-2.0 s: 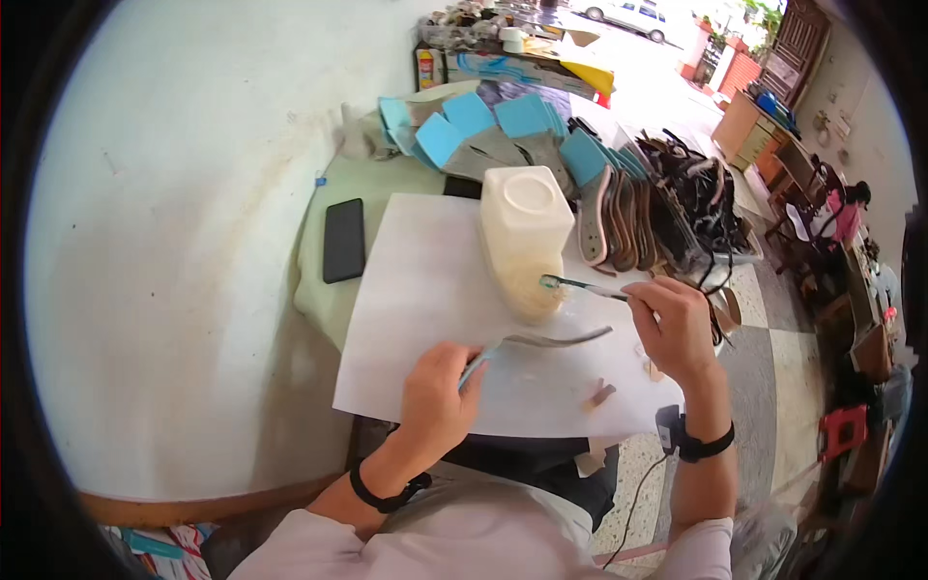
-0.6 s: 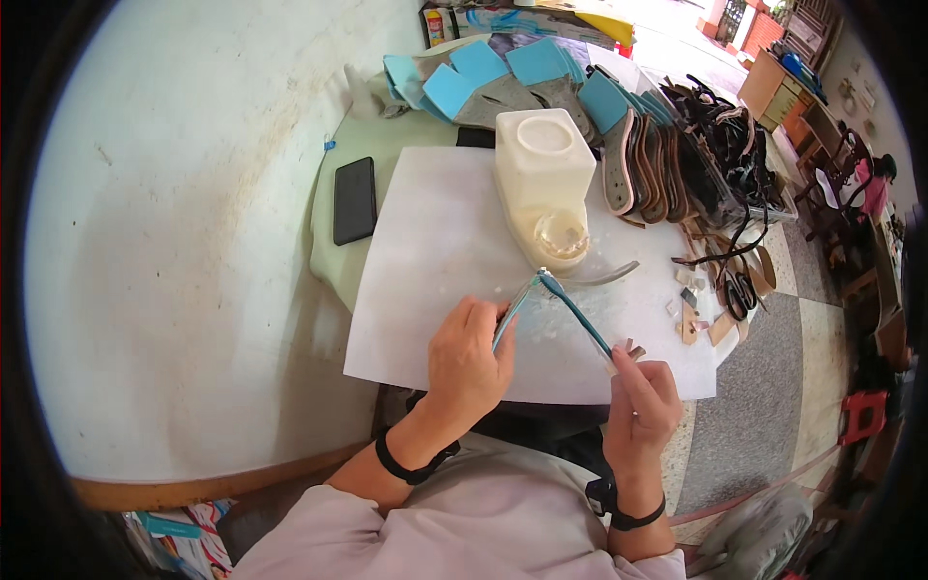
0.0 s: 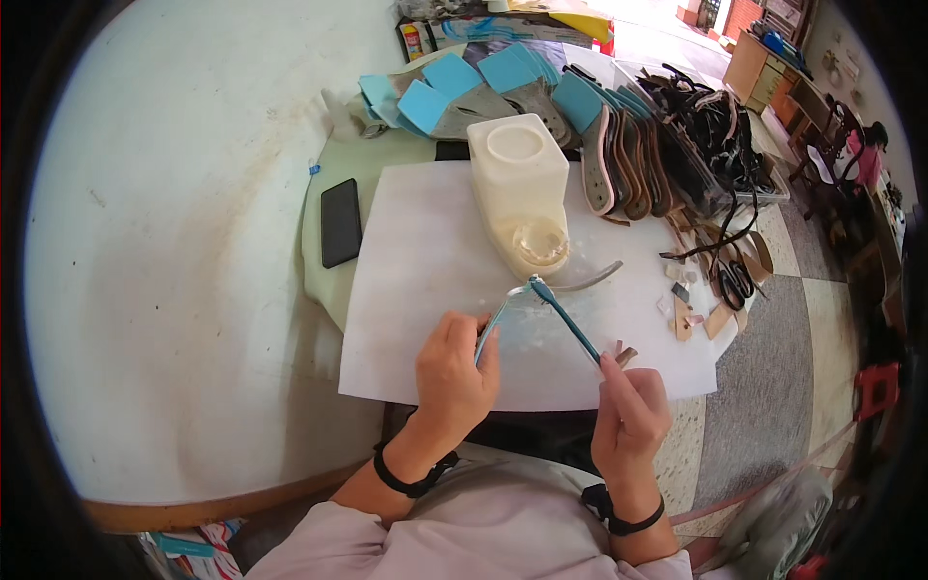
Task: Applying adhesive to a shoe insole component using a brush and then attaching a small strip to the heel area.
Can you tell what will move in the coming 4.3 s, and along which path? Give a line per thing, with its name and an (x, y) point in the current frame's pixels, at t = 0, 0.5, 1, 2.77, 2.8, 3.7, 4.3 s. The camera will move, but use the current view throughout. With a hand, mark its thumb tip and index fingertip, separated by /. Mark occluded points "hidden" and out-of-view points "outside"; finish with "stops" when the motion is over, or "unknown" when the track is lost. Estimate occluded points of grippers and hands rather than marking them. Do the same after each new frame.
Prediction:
grey and blue shoe insole: (539, 287) (532, 291) (535, 290) (542, 331) (543, 330) (549, 326) (536, 308)
teal and white toothbrush: (571, 325) (619, 318) (627, 313) (722, 330) (713, 333) (639, 347) (642, 333)
left hand: (494, 331)/(484, 330) (494, 329)/(479, 333) (489, 329)/(478, 334) (471, 325)/(481, 316) (469, 324)/(478, 318) (475, 313)/(480, 322) (438, 266)/(469, 301)
right hand: (608, 384)/(606, 355) (651, 381)/(653, 350) (658, 372)/(660, 343) (732, 408)/(738, 377) (723, 411)/(729, 380) (672, 410)/(672, 386) (671, 397)/(671, 371)

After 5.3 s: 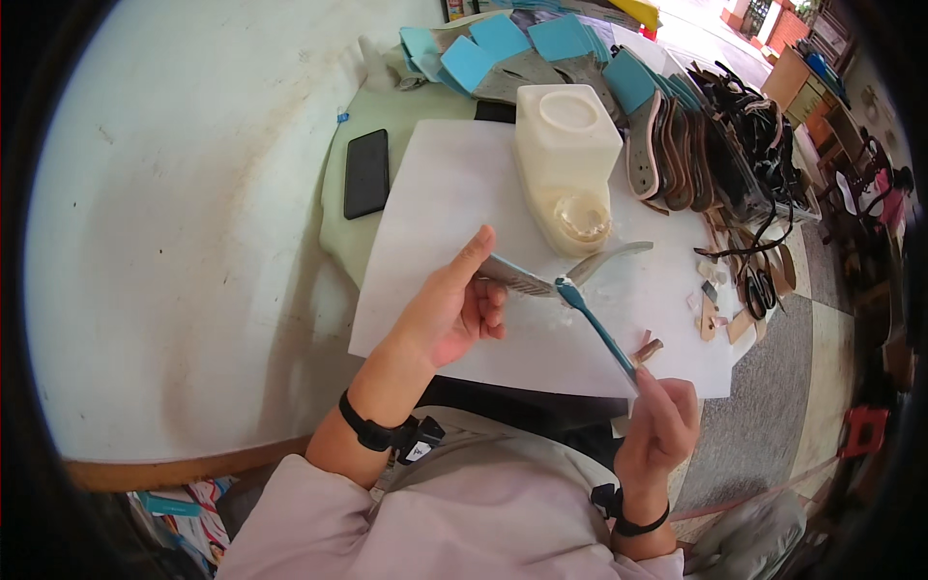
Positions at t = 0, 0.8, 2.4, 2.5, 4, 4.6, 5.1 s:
teal and white toothbrush: (603, 333) (613, 326) (684, 281) (685, 282) (720, 312) (723, 309) (685, 234)
left hand: (479, 222)/(493, 274) (479, 228)/(493, 272) (458, 225)/(490, 273) (458, 224)/(489, 272) (483, 328)/(456, 358) (486, 324)/(457, 350) (502, 333)/(499, 342)
right hand: (645, 397)/(642, 370) (659, 387)/(656, 364) (686, 350)/(692, 322) (687, 351)/(693, 323) (730, 375)/(731, 350) (736, 380)/(737, 354) (745, 271)/(733, 256)

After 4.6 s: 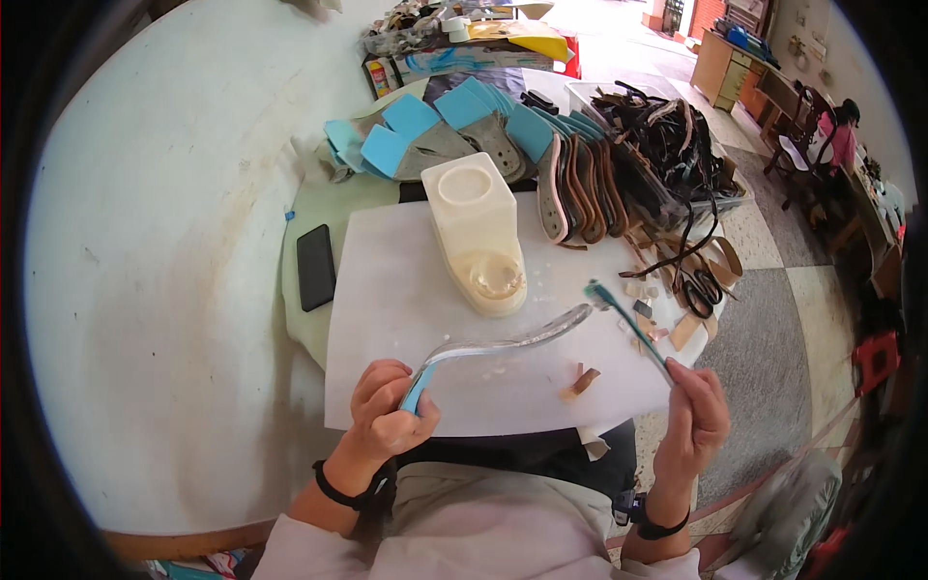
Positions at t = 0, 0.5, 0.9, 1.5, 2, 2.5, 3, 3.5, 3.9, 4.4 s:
grey and blue shoe insole: (481, 348) (485, 343) (489, 330) (499, 324) (508, 332) (499, 332) stops
teal and white toothbrush: (635, 329) (584, 271) (544, 266) stops
left hand: (427, 387)/(403, 412) (447, 391)/(438, 400) (454, 381)/(447, 386) (464, 374)/(463, 371) (470, 387)/(457, 345) (481, 396)/(441, 338) (403, 367)/(367, 307) (368, 298)/(361, 279) (456, 428)/(395, 339) (380, 386)/(409, 352)
right hand: (681, 386)/(674, 362) (666, 283)/(652, 272) (597, 268)/(595, 259) (638, 266)/(634, 256) (852, 354)/(894, 323) (684, 224)/(679, 218) (652, 188)/(656, 187) (701, 160)/(701, 156) (700, 156)/(700, 153) (668, 126)/(656, 117)

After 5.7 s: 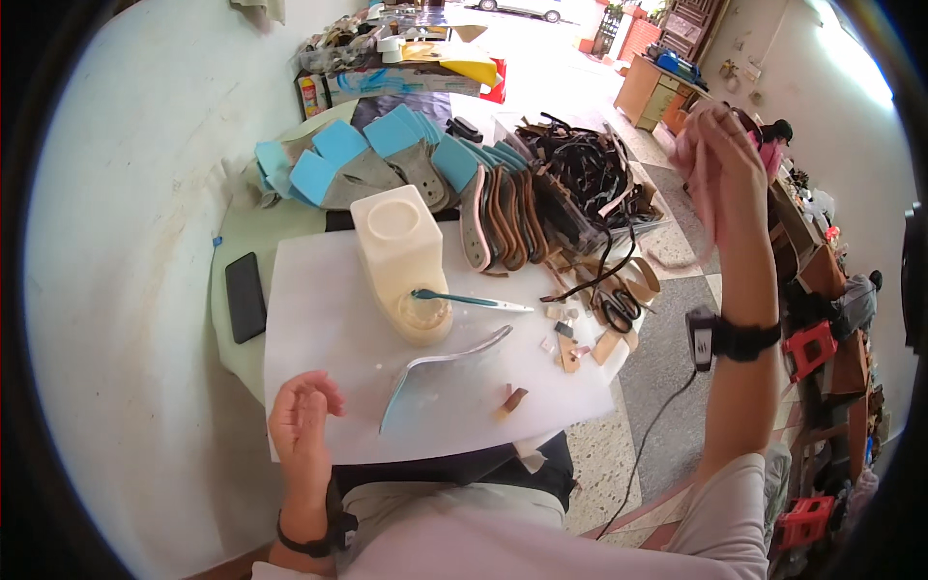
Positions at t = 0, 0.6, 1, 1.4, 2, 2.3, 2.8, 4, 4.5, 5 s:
pink strip: (702, 232) (438, 426) (452, 436) (478, 416) (468, 436) (455, 423) (430, 357) (423, 354) (423, 352) (435, 353)
left hand: (315, 393)/(324, 376) (426, 428)/(420, 387) (420, 441)/(409, 423) (432, 425)/(418, 400) (457, 435)/(446, 411) (445, 425)/(424, 400) (415, 390)/(390, 342) (414, 361)/(407, 354) (413, 360)/(406, 359) (412, 363)/(407, 364)
right hand: (706, 118)/(693, 116) (440, 435)/(432, 406) (472, 432)/(466, 417) (516, 411)/(510, 398) (479, 438)/(478, 428) (471, 419)/(474, 409) (438, 353)/(444, 350) (432, 348)/(429, 345) (433, 346)/(433, 340) (446, 343)/(448, 336)

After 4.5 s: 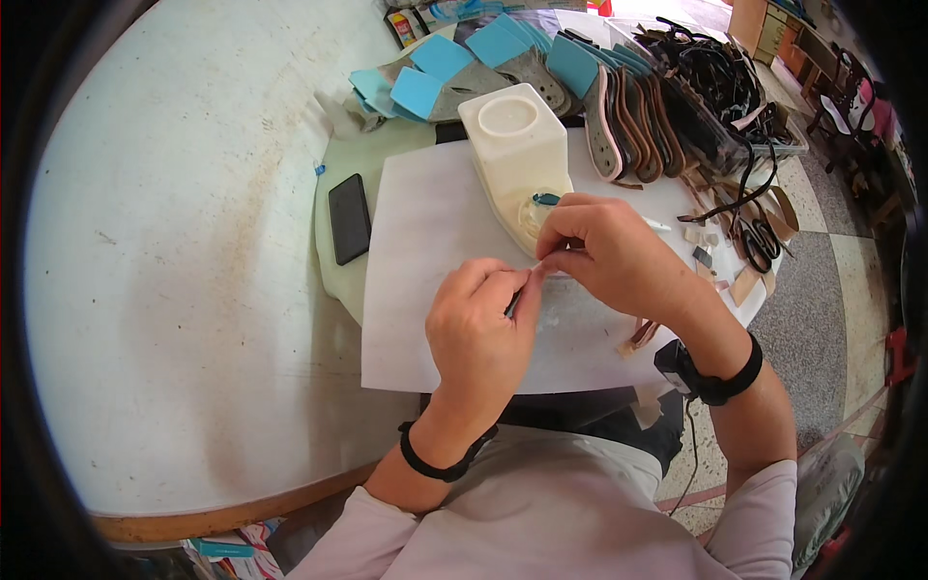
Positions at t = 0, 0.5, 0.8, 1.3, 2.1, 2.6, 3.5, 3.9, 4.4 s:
pink strip: (542, 268) (556, 270) (553, 272) (552, 274) (554, 275) (553, 275) (582, 270) stops
left hand: (530, 277)/(522, 276) (529, 281)/(522, 281) (527, 281)/(522, 281) (530, 277)/(520, 286) (533, 277)/(520, 286) (538, 280)/(532, 275) (548, 280)/(552, 272) (547, 279)/(550, 273) (557, 284)/(559, 283)
right hand: (555, 261)/(555, 254) (570, 259)/(573, 251) (573, 260)/(576, 255) (568, 268)/(578, 262) (560, 279)/(573, 274) (576, 280)/(578, 285) (605, 259)/(607, 255) (611, 268)/(609, 268) (611, 276)/(608, 278)

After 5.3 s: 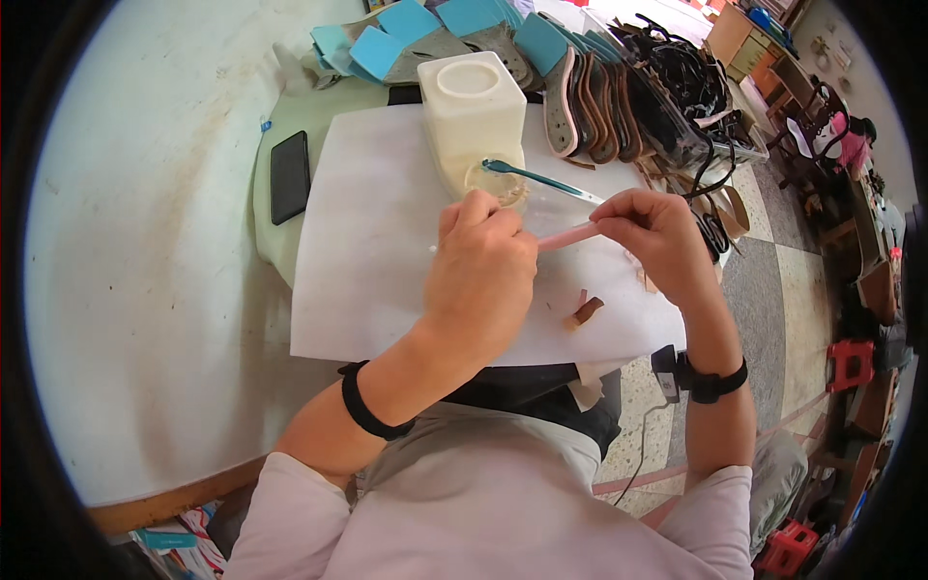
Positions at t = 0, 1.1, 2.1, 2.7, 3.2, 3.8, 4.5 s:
grey and blue shoe insole: hidden hidden hidden hidden hidden (512, 250) (534, 246)
pink strip: (571, 236) (563, 231) (566, 236) (559, 240) (564, 231) (567, 230) (588, 222)
left hand: (526, 255)/(524, 254) (519, 252)/(521, 242) (520, 253)/(522, 242) (521, 253)/(523, 244) (529, 246)/(534, 233) (523, 259)/(529, 220) (573, 279)/(568, 204)
right hand: (599, 224)/(597, 220) (601, 211)/(599, 204) (605, 217)/(604, 211) (591, 217)/(590, 214) (591, 216)/(589, 211) (609, 209)/(606, 201) (625, 209)/(624, 195)

